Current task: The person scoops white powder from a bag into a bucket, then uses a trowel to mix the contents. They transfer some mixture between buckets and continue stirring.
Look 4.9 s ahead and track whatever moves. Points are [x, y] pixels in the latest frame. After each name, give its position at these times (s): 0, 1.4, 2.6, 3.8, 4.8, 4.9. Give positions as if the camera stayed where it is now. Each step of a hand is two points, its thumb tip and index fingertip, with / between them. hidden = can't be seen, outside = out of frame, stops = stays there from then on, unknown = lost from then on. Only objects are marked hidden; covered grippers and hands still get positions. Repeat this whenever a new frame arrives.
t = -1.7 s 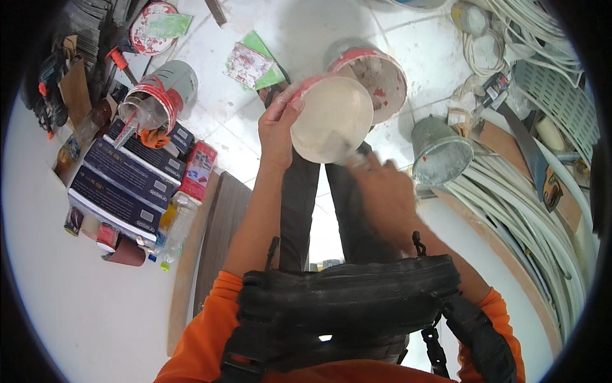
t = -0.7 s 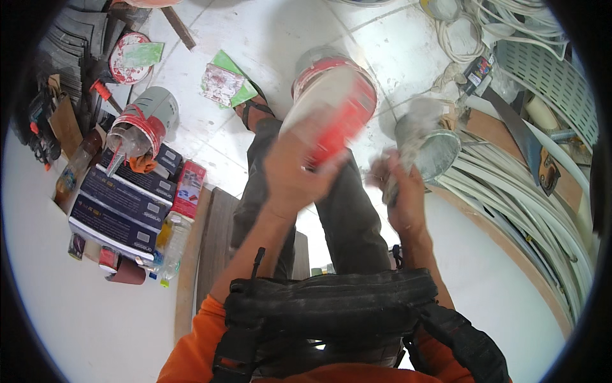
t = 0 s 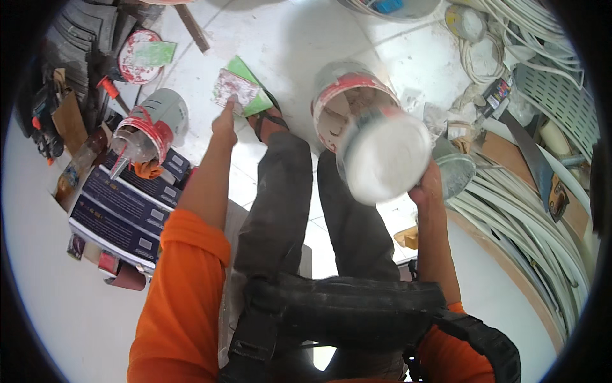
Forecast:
small red and green plastic mixing tub: [385, 158] hidden outside [371, 355] [314, 313] [312, 304]
putty knife with gray handle: hidden hidden outside [352, 364] [302, 315] [301, 305]
green and stained red scraper sheets: [240, 90] hidden hidden [389, 360] [354, 314] [348, 315]

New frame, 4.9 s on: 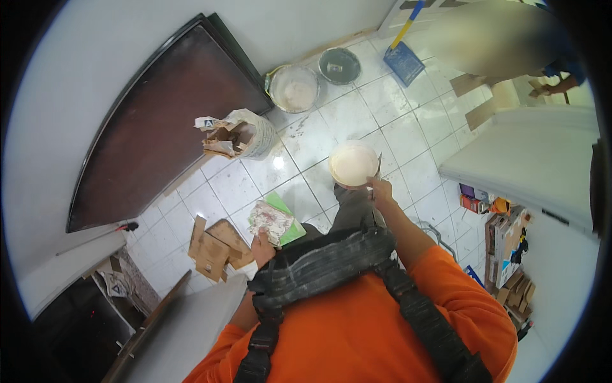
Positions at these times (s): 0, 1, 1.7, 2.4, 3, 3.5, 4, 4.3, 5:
small red and green plastic mixing tub: [353, 164] [308, 133] stops
putty knife with gray handle: [378, 172] [334, 142] [346, 124] [338, 168] hidden hidden hidden hidden hidden
green and stained red scraper sheets: [274, 221] [313, 158] [325, 123] [339, 154] [353, 154] [354, 161] [360, 164] [359, 164] [361, 160]
plastic cup with yellow rim: hidden [324, 69] [324, 69] [320, 64] [333, 64] [336, 86] [316, 138] [318, 142] [342, 64]
left hand: [260, 230]/[265, 230] [313, 163]/[313, 165] [321, 128]/[320, 134] [334, 158]/[335, 163] [346, 160]/[345, 163] [350, 168]/[348, 172] [355, 172]/[355, 174] stops
right hand: [368, 178]/[368, 184] [331, 144]/[330, 146] [353, 128]/[357, 121] [338, 74]/[334, 70] [348, 68]/[347, 66] [354, 96]/[353, 92] [323, 138]/[323, 136] [319, 138]/[320, 137] [350, 62]/[352, 61]

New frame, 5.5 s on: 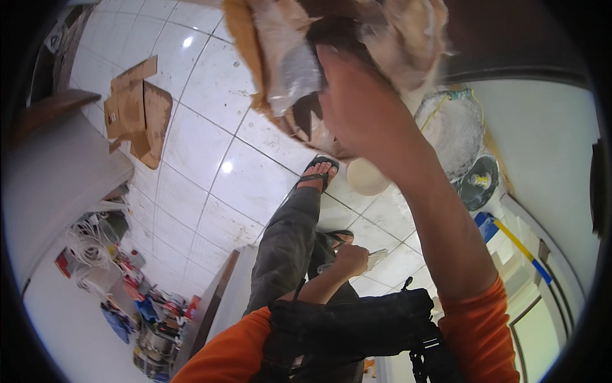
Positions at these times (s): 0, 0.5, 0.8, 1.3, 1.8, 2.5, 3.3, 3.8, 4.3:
green and stained red scraper sheets: [376, 258] [397, 256] [379, 257] [381, 249] [376, 254] [378, 260] [366, 270] stops
wooden-handled metal trowel: hidden hidden [336, 69] [348, 80] [367, 101] [392, 131] [402, 224] [376, 195] [374, 197]
left hand: [362, 263]/[360, 260] [381, 261]/[380, 258] [368, 261]/[364, 259] [369, 253]/[365, 250] [364, 257]/[364, 251] [367, 267]/[364, 264] [356, 277]/[352, 275] stops
right hand: [325, 94]/[321, 51] [301, 61]/[298, 41] [356, 83]/[350, 64] [342, 91]/[346, 93] [387, 127]/[382, 140] [414, 165]/[401, 160] [403, 256]/[398, 248] [376, 213]/[375, 216] [378, 214]/[379, 221]

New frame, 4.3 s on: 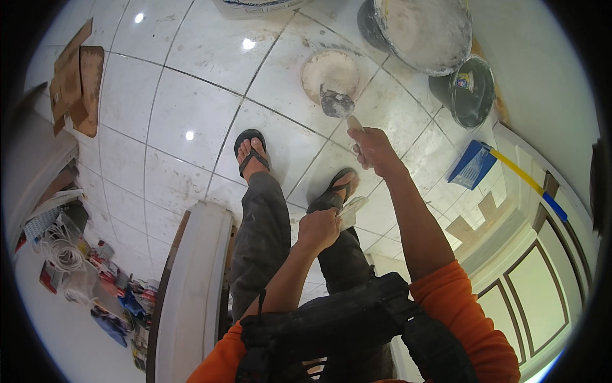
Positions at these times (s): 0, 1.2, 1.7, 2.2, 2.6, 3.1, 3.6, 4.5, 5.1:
green and stained red scraper sheets: [352, 212] [354, 210] [353, 209] [354, 208] [353, 200] [357, 201] [355, 201] [355, 203] [350, 208]
wooden-handled metal trowel: [342, 108] [350, 80] [334, 104] [370, 99] hidden hidden hidden hidden [386, 108]
left hand: [338, 221]/[332, 218] [340, 220]/[336, 218] [340, 217]/[335, 217] [340, 217]/[333, 216] [341, 210]/[339, 203] [346, 209]/[342, 208] [343, 208]/[338, 204] [344, 210]/[336, 206] [338, 216]/[332, 213]
right hand: [352, 130]/[355, 140] [368, 117]/[370, 97] [357, 133]/[357, 114] [383, 145]/[390, 122] unknown

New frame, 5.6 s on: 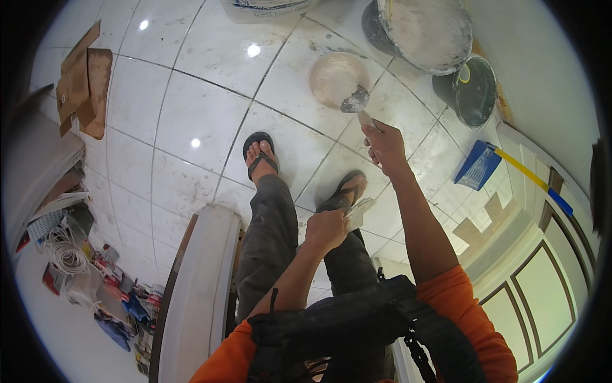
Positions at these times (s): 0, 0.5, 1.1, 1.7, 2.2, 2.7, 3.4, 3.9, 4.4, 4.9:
putty knife with gray handle: hidden hidden hidden hidden hidden hidden hidden [332, 189] [369, 97] [337, 89]
green and stained red scraper sheets: [359, 214] [359, 211] [363, 212] [363, 210] [362, 209] [362, 205] [352, 177] [327, 151] [338, 179] [353, 186]
wooden-handled metal trowel: [358, 103] [375, 95] [362, 103] [349, 100] [360, 99] [377, 108] hidden hidden hidden hidden
left hand: [345, 221]/[341, 220] [347, 218]/[342, 218] [350, 220]/[344, 219] [350, 217]/[345, 217] [350, 217]/[344, 216] [350, 211]/[343, 212] [345, 195]/[341, 193] [317, 171]/[323, 171] [331, 187]/[334, 190] [344, 197]/[342, 198]
right hand: [366, 126]/[362, 127] [389, 130]/[388, 113] [386, 134]/[381, 113] [370, 130]/[367, 109] [379, 133]/[374, 110] [394, 141]/[393, 121] unknown

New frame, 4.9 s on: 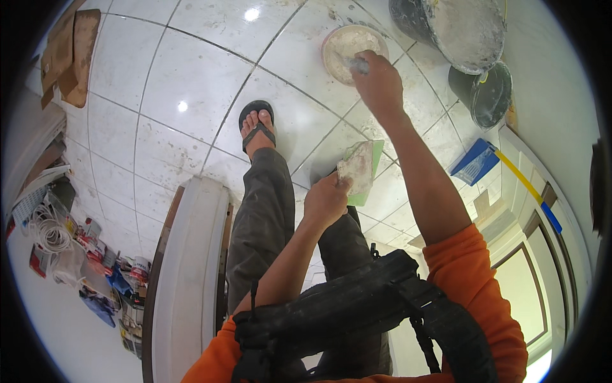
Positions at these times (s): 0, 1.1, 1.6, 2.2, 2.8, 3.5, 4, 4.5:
putty knife with gray handle: [356, 64] [379, 65] [383, 63] [389, 57] [360, 63] [347, 68] [346, 43] [345, 80]
green and stained red scraper sheets: [360, 170] [319, 164] [254, 79] [257, 73] stops
left hand: [349, 182]/[346, 181] [310, 167]/[296, 166] [243, 90]/[243, 89] [321, 58]/[306, 57] [330, 84]/[303, 40] [332, 82]/[308, 46] stops
right hand: [354, 67]/[361, 56] [381, 71]/[386, 60] [383, 66]/[385, 54] [382, 60]/[383, 49] [359, 73]/[354, 56] [347, 80]/[341, 66] [350, 52]/[337, 38] [364, 93]/[342, 85]

